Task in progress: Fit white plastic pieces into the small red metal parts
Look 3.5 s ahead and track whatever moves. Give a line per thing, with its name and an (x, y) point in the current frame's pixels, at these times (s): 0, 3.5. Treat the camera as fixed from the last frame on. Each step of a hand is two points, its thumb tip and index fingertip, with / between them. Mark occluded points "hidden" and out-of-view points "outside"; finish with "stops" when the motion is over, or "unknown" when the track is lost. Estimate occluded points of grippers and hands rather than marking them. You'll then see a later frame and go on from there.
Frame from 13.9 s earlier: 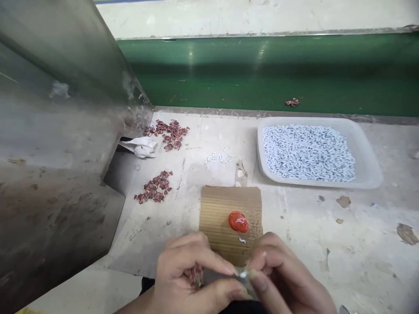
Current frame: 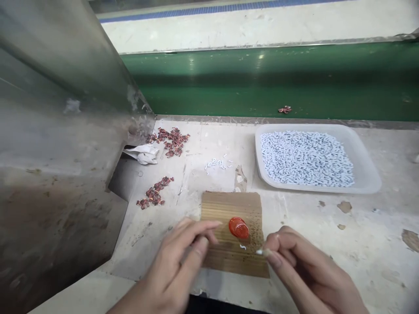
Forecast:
left hand: (206, 245)/(220, 227) outside/(242, 312)

